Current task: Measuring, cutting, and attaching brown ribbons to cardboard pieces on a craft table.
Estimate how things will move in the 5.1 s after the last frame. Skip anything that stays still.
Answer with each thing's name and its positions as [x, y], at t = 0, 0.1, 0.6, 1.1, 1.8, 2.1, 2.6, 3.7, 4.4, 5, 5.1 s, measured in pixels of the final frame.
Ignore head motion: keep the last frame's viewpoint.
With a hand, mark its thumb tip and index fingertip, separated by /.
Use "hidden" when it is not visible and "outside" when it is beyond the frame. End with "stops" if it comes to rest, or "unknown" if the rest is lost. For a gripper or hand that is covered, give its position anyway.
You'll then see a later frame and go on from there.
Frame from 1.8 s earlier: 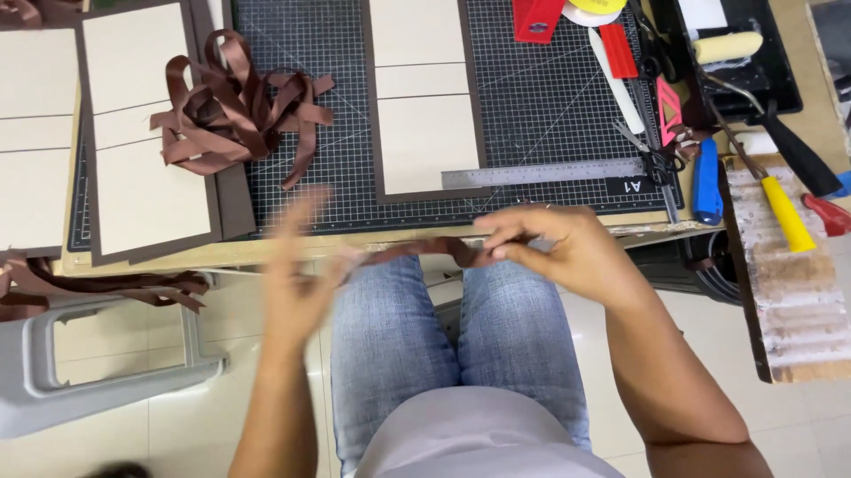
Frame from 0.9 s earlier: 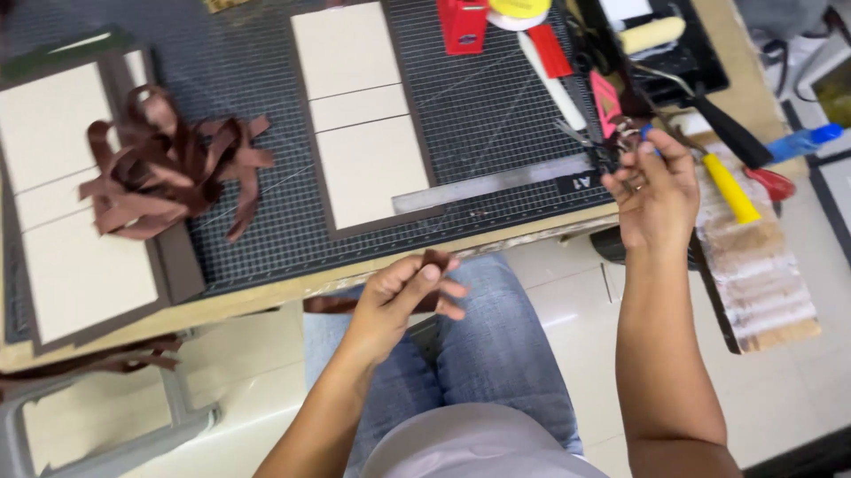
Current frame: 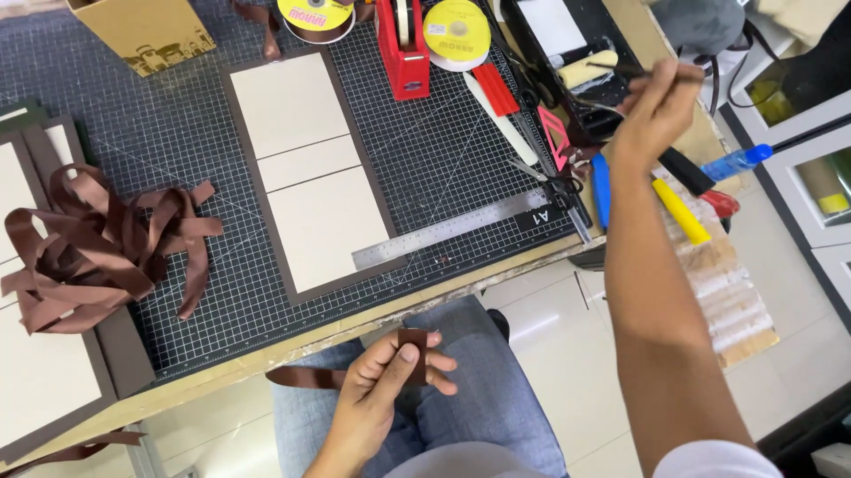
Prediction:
brown ribbon strip: [332, 378] [333, 376] [331, 361] [320, 368] [281, 405] [273, 415] [273, 422] [277, 417] [284, 411] [279, 416] [278, 417]
long thin glue brush: [648, 72] [633, 38] [602, 15] [611, 15] [517, 319] [479, 370] [474, 388] [501, 354] [484, 342] [631, 196] [657, 176]
left hand: [412, 348]/[438, 341] [413, 346]/[439, 339] [413, 331]/[438, 321] [401, 331]/[422, 316] [358, 338]/[369, 309] [355, 353]/[361, 319] [357, 365]/[363, 330] [353, 358]/[370, 332] [360, 355]/[376, 328] [353, 374]/[368, 342] [352, 376]/[367, 350]
right hand: [671, 65]/[656, 65] [645, 27]/[633, 32] [609, 4]/[599, 21] [599, 16]/[594, 28] [518, 309]/[505, 294] [449, 352]/[430, 345] [435, 373]/[421, 359] [462, 343]/[441, 339] [440, 345]/[428, 341] [634, 187]/[616, 190] [659, 168]/[640, 174]

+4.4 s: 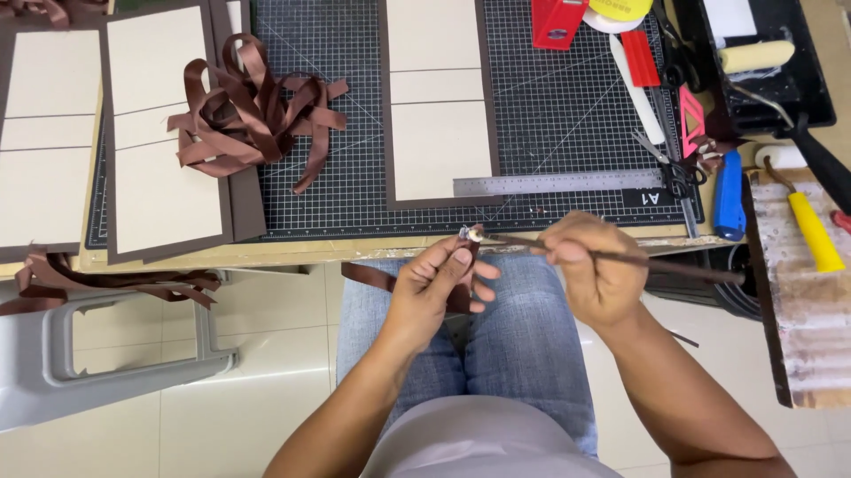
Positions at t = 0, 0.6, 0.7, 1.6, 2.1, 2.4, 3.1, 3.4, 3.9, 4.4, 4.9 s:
brown ribbon strip: [383, 280] [390, 276] [391, 276] [393, 274] [393, 283] [455, 290] [449, 267] stops
long thin glue brush: [608, 256] [793, 172] [827, 164] [766, 145] stops
left hand: [464, 251]/[480, 236] [459, 262]/[473, 244] [458, 263]/[472, 249] [499, 275]/[472, 214] [492, 316]/[464, 234] [442, 295]/[418, 235] [419, 217]/[408, 180] [427, 209]/[418, 174] [427, 208]/[420, 174] [438, 215]/[430, 176] [438, 214]/[432, 175]
right hand: [565, 245]/[546, 245] [807, 158]/[777, 163] [836, 153]/[806, 158] [548, 243]/[533, 236] [489, 317]/[478, 304] [579, 322]/[556, 298] [455, 218]/[456, 224] stops

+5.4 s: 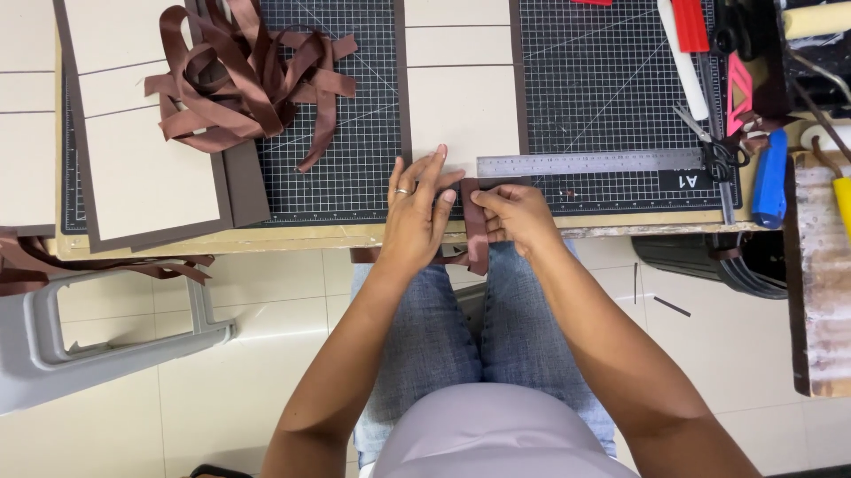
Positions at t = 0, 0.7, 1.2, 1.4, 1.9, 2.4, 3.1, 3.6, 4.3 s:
left hand: [454, 192]/[443, 145] [468, 193]/[462, 148] [469, 194]/[462, 149] [467, 195]/[463, 151] [461, 196]/[452, 147] [469, 197]/[465, 149] [417, 194]/[393, 153] [422, 195]/[406, 157] [423, 194]/[408, 155]
right hand: [472, 195]/[477, 203] [479, 215]/[492, 205] [477, 254]/[492, 248] [481, 253]/[494, 251] [477, 259]/[491, 255] [477, 269]/[490, 265] outside outside outside

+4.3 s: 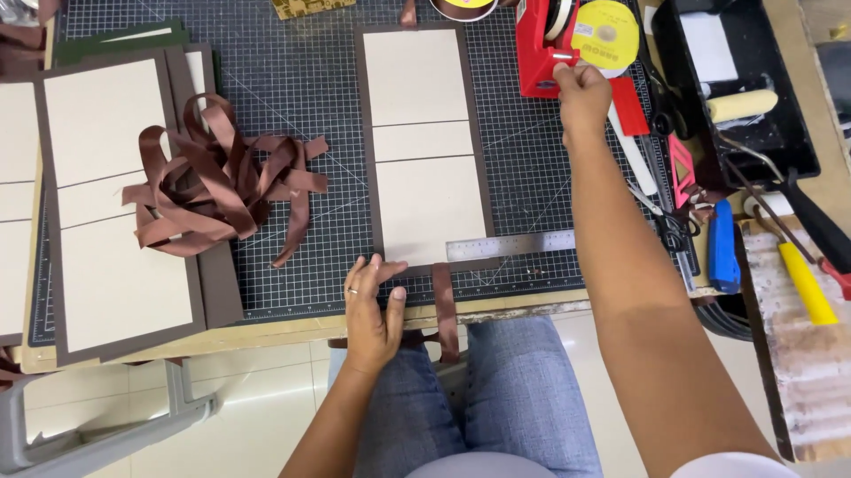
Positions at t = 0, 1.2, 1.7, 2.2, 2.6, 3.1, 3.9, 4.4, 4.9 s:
piece of clear tape: hidden [465, 284] [448, 309] [452, 294] [446, 296] [441, 268] [442, 268] [441, 267] hidden
left hand: [396, 289]/[378, 256] [424, 281]/[406, 231] [441, 320]/[436, 244] [430, 309]/[413, 236] [435, 309]/[423, 231] [425, 268]/[420, 207] [424, 262]/[426, 202] [426, 264]/[427, 205] [437, 260]/[387, 205]
right hand: [558, 66]/[563, 80] [504, 273]/[469, 282] [469, 300]/[455, 311] [471, 278]/[464, 278] [464, 292]/[461, 287] [455, 265]/[458, 259] [455, 264]/[457, 260] [453, 263]/[455, 257] [460, 257]/[473, 238]

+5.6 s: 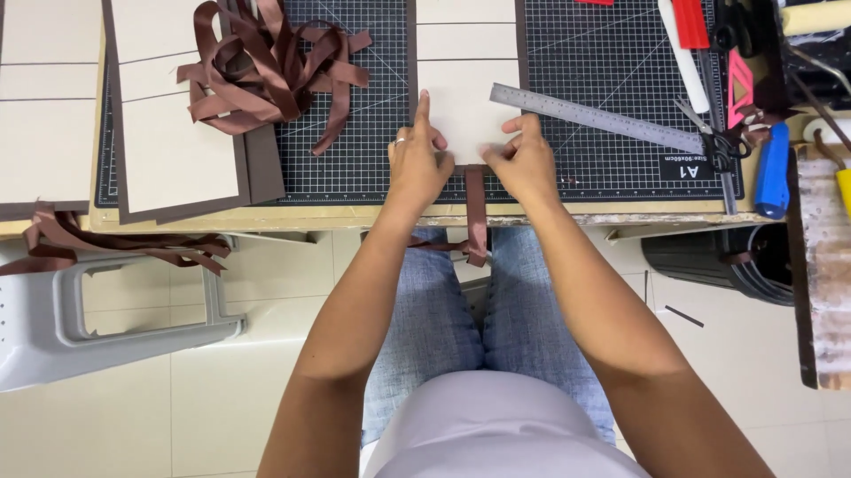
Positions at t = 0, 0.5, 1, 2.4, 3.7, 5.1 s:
brown ribbon strip: [476, 247] [476, 247] [476, 247] [476, 247] [426, 222] hidden
brown cardboard cover with cream panels: [467, 41] [467, 41] [467, 41] [466, 37] [418, 22] hidden
steel ruler: [597, 118] [597, 118] [597, 118] [597, 118] [605, 95] [611, 84]
left hand: [445, 161]/[422, 99] [467, 219]/[482, 166] [449, 210]/[446, 162] [430, 161]/[388, 120] [335, 89]/[245, 63] unknown
right hand: [487, 156]/[503, 134] [500, 165]/[507, 141] [467, 177]/[497, 134] [502, 157]/[532, 120] [599, 92]/[615, 81] [615, 102]/[624, 88]

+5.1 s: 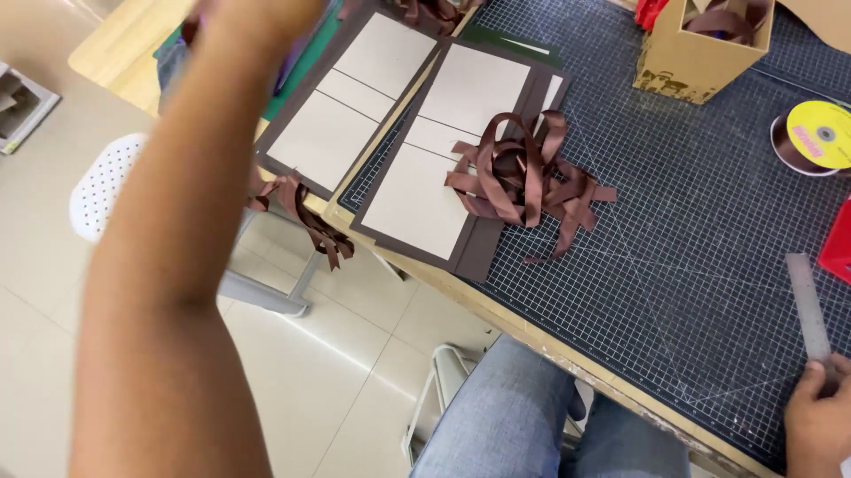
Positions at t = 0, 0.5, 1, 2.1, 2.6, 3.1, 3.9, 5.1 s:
brown cardboard cover with cream panels: [452, 141] [452, 141] [447, 137] [516, 62] [734, 240] [711, 246] [723, 249] [729, 251]
steel ruler: [815, 343] [820, 333] [826, 322] [850, 378] [839, 363] outside [777, 397] [796, 402]

